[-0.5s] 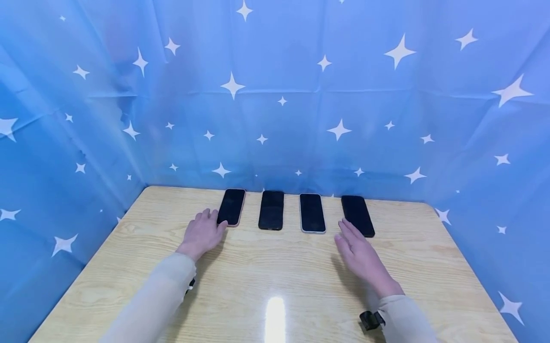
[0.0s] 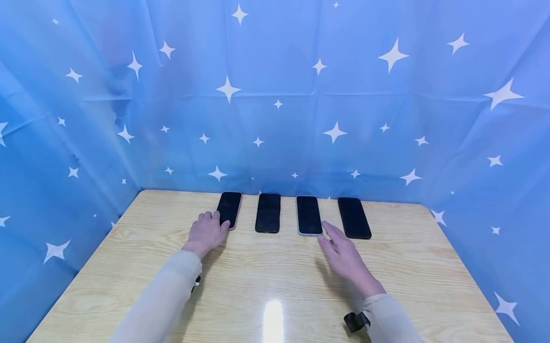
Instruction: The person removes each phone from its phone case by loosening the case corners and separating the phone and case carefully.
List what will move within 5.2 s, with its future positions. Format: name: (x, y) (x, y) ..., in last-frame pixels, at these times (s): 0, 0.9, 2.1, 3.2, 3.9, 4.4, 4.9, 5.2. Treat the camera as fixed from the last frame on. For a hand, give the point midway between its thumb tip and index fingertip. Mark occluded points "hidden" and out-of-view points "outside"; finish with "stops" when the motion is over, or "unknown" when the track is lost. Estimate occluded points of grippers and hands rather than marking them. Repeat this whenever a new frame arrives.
black-screened smartphone: (229, 208) (230, 206) (241, 215) (276, 224) (284, 233) (286, 234) stops
pink phone case: (229, 210) (230, 207) (241, 216) (276, 225) (284, 233) (286, 235) stops
left hand: (228, 217) (233, 218) (242, 221) (275, 230) (282, 240) (283, 242) (283, 243) (283, 247)
right hand: (328, 229) (314, 229) (302, 230) (302, 217) (308, 212) (310, 210) stops

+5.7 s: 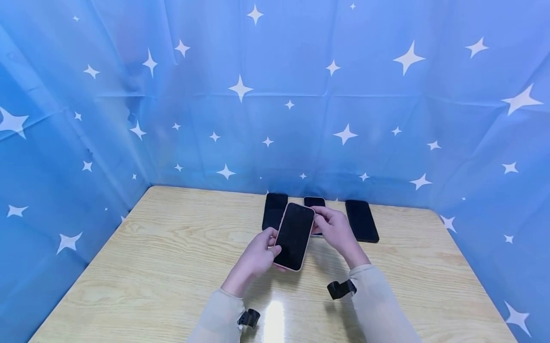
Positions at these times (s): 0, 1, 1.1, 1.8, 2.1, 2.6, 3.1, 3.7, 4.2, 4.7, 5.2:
black-screened smartphone: (294, 236) (295, 238) (295, 238) (292, 234) (289, 228) (288, 223) (282, 217) stops
pink phone case: (294, 237) (295, 239) (295, 239) (292, 235) (289, 228) (288, 223) (282, 218) stops
left hand: (289, 245) (289, 247) (289, 247) (288, 243) (287, 237) (285, 232) (280, 227) stops
right hand: (319, 212) (319, 215) (319, 215) (316, 212) (312, 217) (307, 222) (299, 237) (298, 245) stops

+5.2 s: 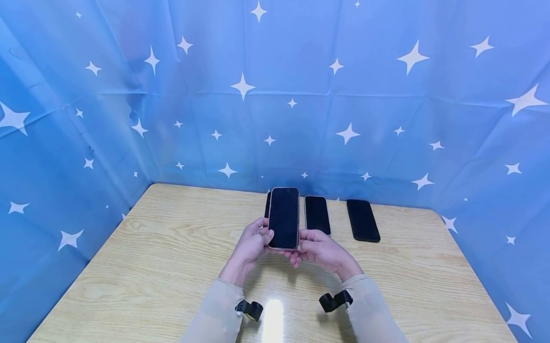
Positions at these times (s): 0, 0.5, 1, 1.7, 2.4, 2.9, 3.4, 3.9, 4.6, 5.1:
black-screened smartphone: (284, 218) (277, 216) (278, 220) (284, 221) (286, 222) (290, 222) (293, 221) (292, 225) (286, 232) (281, 242)
pink phone case: (284, 219) (277, 218) (278, 221) (282, 222) (271, 220) (270, 221) (270, 219) (264, 217) (251, 213) (248, 210)
left hand: (282, 229) (276, 228) (277, 230) (283, 232) (280, 233) (273, 230) (270, 225) (261, 224) (247, 221) (244, 218)
right hand: (298, 247) (295, 242) (301, 246) (301, 244) (304, 243) (308, 241) (311, 240) (309, 244) (304, 252) (300, 262)

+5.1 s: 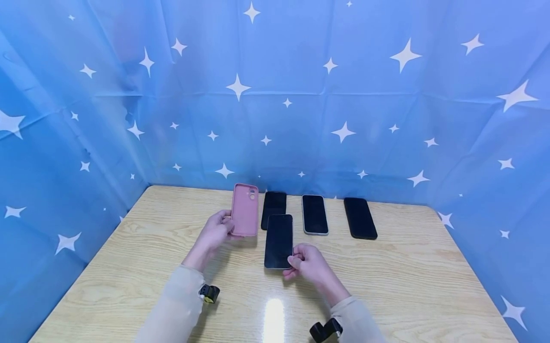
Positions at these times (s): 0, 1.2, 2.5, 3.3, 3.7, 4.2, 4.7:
black-screened smartphone: (278, 241) (271, 256) stops
right hand: (297, 261) (287, 275) (286, 280) (294, 270) (296, 267) (299, 266) (303, 263)

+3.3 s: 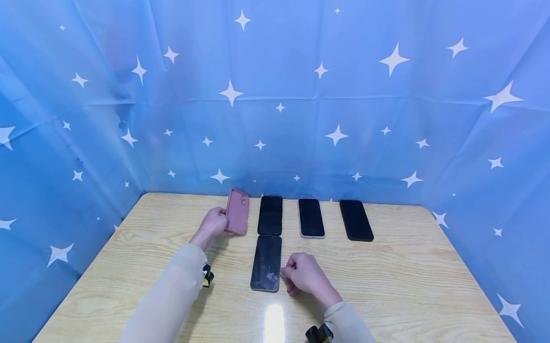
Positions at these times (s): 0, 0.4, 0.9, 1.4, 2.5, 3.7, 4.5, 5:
left hand: (234, 217) (234, 218) (234, 219) (233, 218) (256, 215) (276, 222) (281, 229) (279, 221)
right hand: (290, 274) (293, 271) (296, 270) (300, 266) (307, 256) (307, 246) stops

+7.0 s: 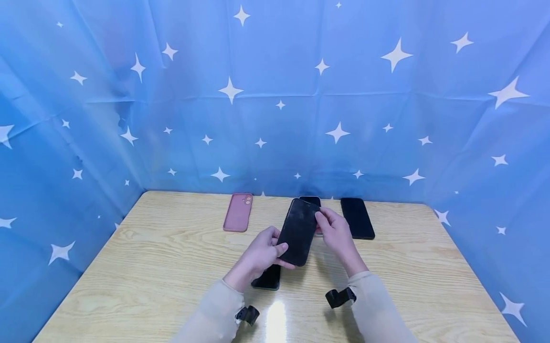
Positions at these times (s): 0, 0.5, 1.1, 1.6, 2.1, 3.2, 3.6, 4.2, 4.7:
smartphone with black case: (297, 232) (299, 233) (301, 236) (303, 237) (305, 239) (297, 224) (292, 217) (290, 213) (291, 213)
left hand: (294, 244) (300, 246) (300, 250) (300, 251) (296, 253) (299, 236) (295, 230) (292, 226) (292, 225)
right hand: (322, 212) (323, 210) (328, 211) (328, 213) (328, 214) (320, 216) (310, 227) (305, 237) (307, 235)

